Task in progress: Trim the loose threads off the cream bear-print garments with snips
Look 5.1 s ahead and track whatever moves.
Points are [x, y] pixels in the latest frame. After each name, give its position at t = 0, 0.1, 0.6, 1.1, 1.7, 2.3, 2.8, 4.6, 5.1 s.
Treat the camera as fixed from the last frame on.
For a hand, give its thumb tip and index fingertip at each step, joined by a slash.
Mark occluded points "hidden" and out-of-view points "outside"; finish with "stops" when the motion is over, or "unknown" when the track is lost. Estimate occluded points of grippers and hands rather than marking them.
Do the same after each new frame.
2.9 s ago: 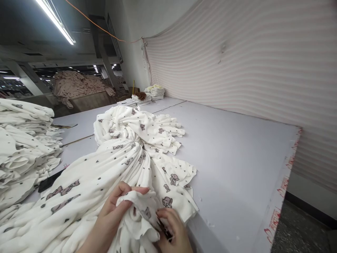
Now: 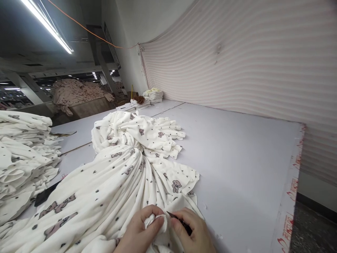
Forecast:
black thread snips: [182, 223] [182, 222] [201, 216] [211, 195] [181, 226] [187, 229] [173, 225] [199, 168] [199, 164]
tied bundle of cream bear-print garments: [125, 183] [126, 183] [131, 178] [136, 179] [132, 178] [128, 180] [128, 180] [131, 172] [138, 167]
left hand: [164, 214]/[163, 219] [165, 215]/[165, 220] [129, 188]/[134, 188] [141, 201]/[140, 212] [163, 195]/[163, 195] [153, 232]/[160, 234] [160, 215]/[156, 219] unknown
right hand: [171, 219]/[167, 218] [168, 219]/[167, 216] [195, 216]/[194, 202] [204, 193]/[205, 201] [171, 218]/[173, 217] [178, 224]/[178, 227] [168, 222]/[162, 220] [195, 168]/[194, 168] [194, 164]/[192, 166]

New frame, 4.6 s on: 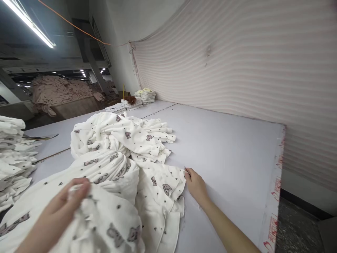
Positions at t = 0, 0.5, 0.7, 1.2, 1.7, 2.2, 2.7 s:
black thread snips: [187, 172] [188, 169] [178, 175] [180, 196] [171, 202] [169, 189] [167, 196]
right hand: [184, 173]/[183, 173] [182, 169]/[181, 171] [171, 176]/[171, 179] [174, 196]/[172, 198] [164, 202]/[161, 208] [165, 190]/[162, 190] [160, 194]/[156, 194]

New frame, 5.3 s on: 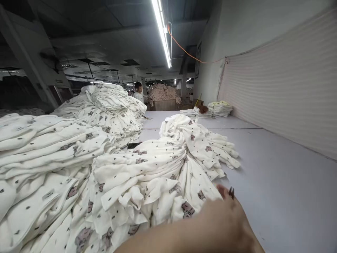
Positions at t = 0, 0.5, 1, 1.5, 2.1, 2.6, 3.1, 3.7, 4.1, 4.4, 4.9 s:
tied bundle of cream bear-print garments: [171, 172] [168, 159] [206, 184] [210, 185] [208, 186] [207, 185] [206, 183] [204, 186] [203, 187] stops
left hand: [242, 217]/[241, 207] [194, 203]/[194, 198] [230, 235]/[235, 230] [240, 226]/[238, 236] [226, 243]/[236, 249] [228, 240]/[235, 247] [233, 234]/[232, 230] [224, 245]/[228, 235] [225, 243]/[222, 252] [223, 243]/[221, 248] [205, 210]/[202, 214]

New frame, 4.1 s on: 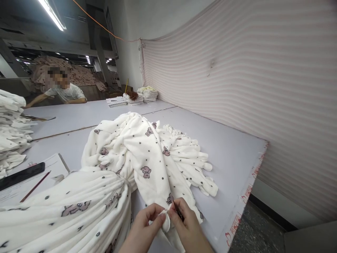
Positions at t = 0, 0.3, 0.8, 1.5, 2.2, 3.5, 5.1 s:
black thread snips: [178, 212] [177, 220] [182, 205] [191, 198] [203, 210] [191, 220] [181, 212]
left hand: [168, 213]/[168, 220] [166, 215]/[166, 219] [147, 200]/[146, 206] [172, 225]/[178, 205] [174, 221]/[180, 217] [177, 207]/[176, 209] [168, 207]/[165, 212]
right hand: [170, 211]/[171, 216] [168, 217]/[165, 217] [174, 201]/[172, 208] [184, 196]/[181, 203] [194, 199]/[194, 213] [185, 217]/[182, 206] [171, 212]/[169, 211]

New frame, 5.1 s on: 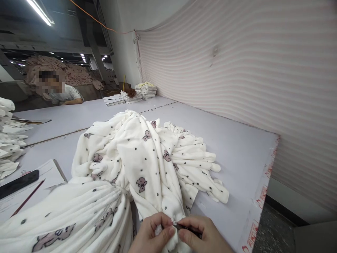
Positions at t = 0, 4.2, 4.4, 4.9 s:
black thread snips: [190, 230] [204, 209] [200, 219] [199, 216]
tied bundle of cream bear-print garments: [138, 184] [144, 176] stops
left hand: [174, 226]/[171, 230] [170, 212]/[178, 218] stops
right hand: [178, 232]/[175, 229] [192, 207]/[192, 212] [192, 218]/[188, 220] [192, 223]/[186, 213]

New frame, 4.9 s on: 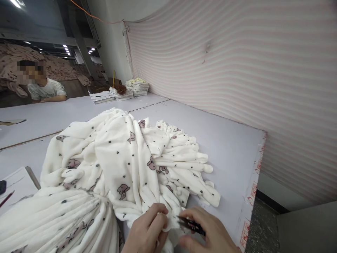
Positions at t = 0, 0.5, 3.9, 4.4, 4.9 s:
black thread snips: [191, 225] [179, 220] [187, 200] [189, 211] [185, 203]
left hand: [158, 224]/[165, 231] [163, 214]/[165, 215] [162, 206]/[166, 189] unknown
right hand: [183, 233]/[177, 223] [170, 220]/[167, 217] [177, 197]/[172, 198] [182, 210]/[180, 211] [178, 205]/[175, 197]

